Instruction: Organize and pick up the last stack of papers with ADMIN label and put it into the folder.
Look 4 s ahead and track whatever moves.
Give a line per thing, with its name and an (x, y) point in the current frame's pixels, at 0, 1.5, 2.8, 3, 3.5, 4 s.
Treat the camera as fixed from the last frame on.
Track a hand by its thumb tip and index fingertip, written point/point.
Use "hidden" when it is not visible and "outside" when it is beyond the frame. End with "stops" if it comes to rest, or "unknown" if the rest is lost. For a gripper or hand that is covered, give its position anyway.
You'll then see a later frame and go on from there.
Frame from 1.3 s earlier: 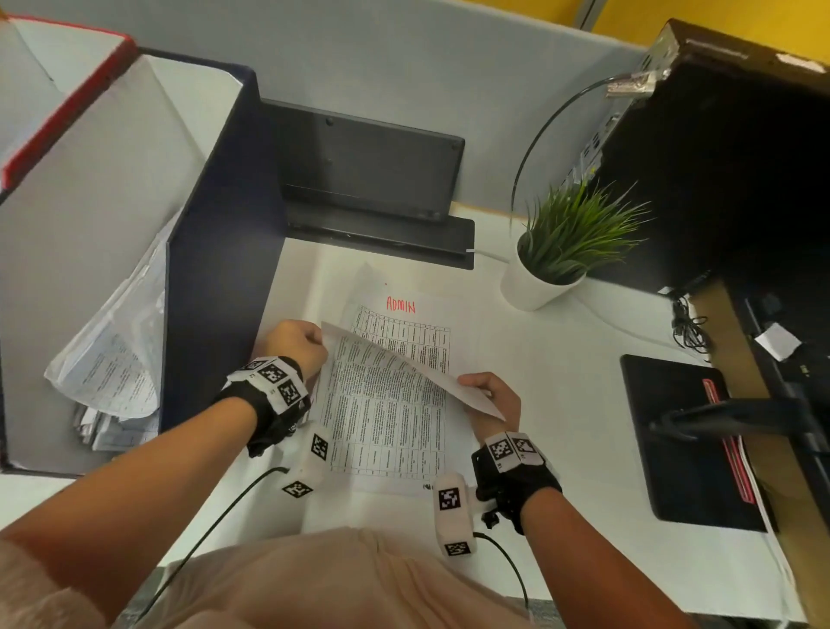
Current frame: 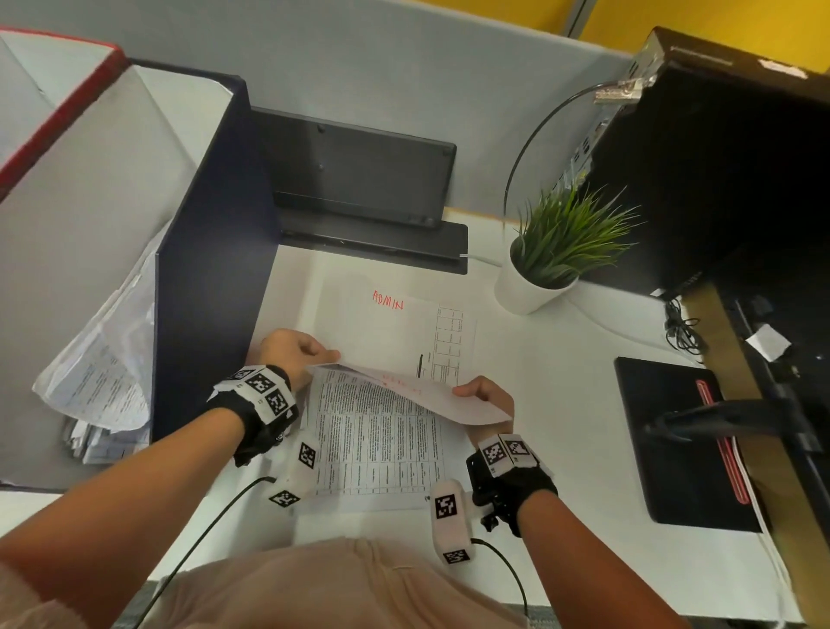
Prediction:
stack of printed papers with red ADMIN label: (385, 396) (385, 392) (396, 301) (413, 266) (98, 89) (157, 270)
left hand: (339, 354)/(327, 364) (347, 327)/(346, 340) (357, 353)/(347, 329) (346, 325)/(338, 304) (2, 157)/outside (115, 294)/(108, 250)
right hand: (459, 401)/(464, 398) (464, 386)/(475, 373) (433, 338)/(442, 318) (437, 324)/(445, 302) (477, 369)/(477, 355) (485, 385)/(487, 374)

